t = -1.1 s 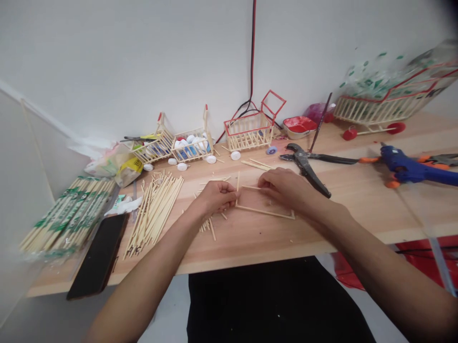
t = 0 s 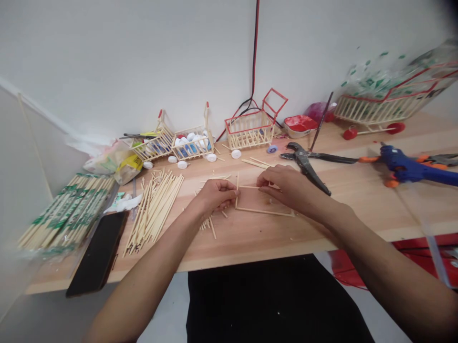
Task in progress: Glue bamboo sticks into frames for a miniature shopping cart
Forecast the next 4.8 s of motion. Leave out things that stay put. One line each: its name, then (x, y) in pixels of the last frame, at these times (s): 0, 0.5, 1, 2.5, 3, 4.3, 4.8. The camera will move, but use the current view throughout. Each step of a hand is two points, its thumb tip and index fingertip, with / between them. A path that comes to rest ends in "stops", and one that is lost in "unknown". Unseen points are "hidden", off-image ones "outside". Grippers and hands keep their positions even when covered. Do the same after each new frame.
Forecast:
four-sided bamboo stick frame: (264, 200) (264, 200) (264, 201) (266, 203) (270, 211) (267, 216) (267, 217)
left hand: (240, 193)/(237, 193) (241, 194)/(237, 193) (239, 188)/(236, 195) (244, 196)/(239, 196) (239, 209)/(235, 205) (235, 204)/(232, 206) (234, 206)/(233, 207)
right hand: (262, 187)/(261, 190) (261, 188)/(262, 190) (260, 188)/(261, 190) (278, 203)/(282, 201) (286, 226)/(282, 221) (276, 220)/(276, 226) (271, 230)/(282, 234)

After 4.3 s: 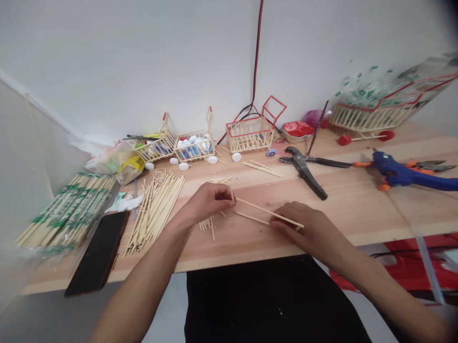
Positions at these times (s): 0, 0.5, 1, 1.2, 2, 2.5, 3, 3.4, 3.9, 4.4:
four-sided bamboo stick frame: (267, 216) (267, 218) (268, 214) (269, 213) (273, 201) (271, 196) stops
left hand: (237, 204)/(233, 206) (235, 207)/(234, 208) (235, 206)/(233, 207) (234, 204)/(234, 205) (238, 192)/(234, 195) (239, 193)/(233, 199) (242, 196)/(232, 203) (243, 198)/(233, 204) stops
right hand: (276, 220)/(276, 226) (271, 230)/(281, 234) (277, 228)/(282, 236) (278, 224)/(285, 236) (281, 216)/(288, 226) (282, 208)/(286, 214) (282, 206)/(286, 214) (278, 203)/(291, 222) stops

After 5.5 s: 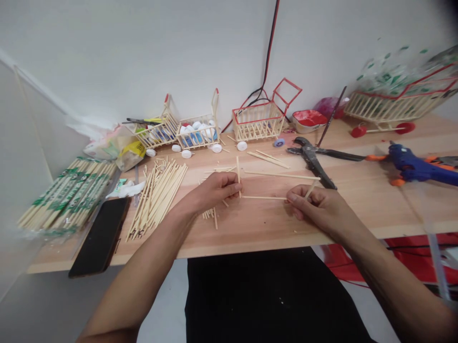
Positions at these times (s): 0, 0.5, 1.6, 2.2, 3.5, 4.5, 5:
left hand: (248, 189)/(236, 196) (248, 191)/(236, 197) (249, 190)/(237, 196) (248, 186)/(238, 194) (250, 183)/(239, 188) (252, 187)/(243, 193) (250, 185)/(249, 185)
right hand: (285, 194)/(295, 211) (286, 195)/(295, 212) (285, 195)/(299, 216) (285, 193)/(296, 213) (292, 188)/(294, 216) (283, 194)/(285, 204) (284, 189)/(286, 204)

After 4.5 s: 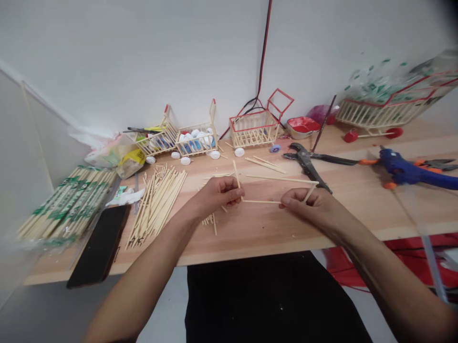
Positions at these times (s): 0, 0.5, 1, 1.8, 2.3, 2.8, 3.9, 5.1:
four-sided bamboo stick frame: (275, 191) (277, 185) (276, 167) (256, 183) (252, 188) (255, 182) (250, 187) (247, 194)
left hand: (249, 193)/(241, 198) (248, 191)/(247, 191) (257, 185)/(255, 176) (245, 166)/(249, 172) (250, 168)/(253, 174) (257, 161)/(257, 167) (250, 161)/(250, 166) (242, 168)/(247, 173)
right hand: (280, 199)/(283, 209) (281, 194)/(283, 209) (273, 180)/(270, 195) (315, 151)/(288, 151) (260, 152)/(261, 172) (268, 158)/(269, 167) (261, 161)/(259, 171) (258, 166)/(256, 174)

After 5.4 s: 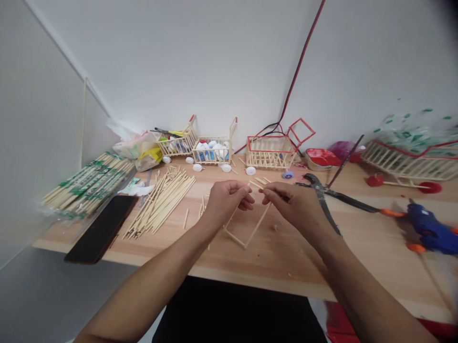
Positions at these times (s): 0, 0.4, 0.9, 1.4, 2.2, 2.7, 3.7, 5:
right hand: (266, 191)/(263, 199) (265, 192)/(266, 205) (264, 192)/(264, 206) (264, 192)/(261, 198) (261, 194)/(266, 207) (260, 195)/(266, 207) (261, 196)/(267, 208) (261, 195)/(270, 209)

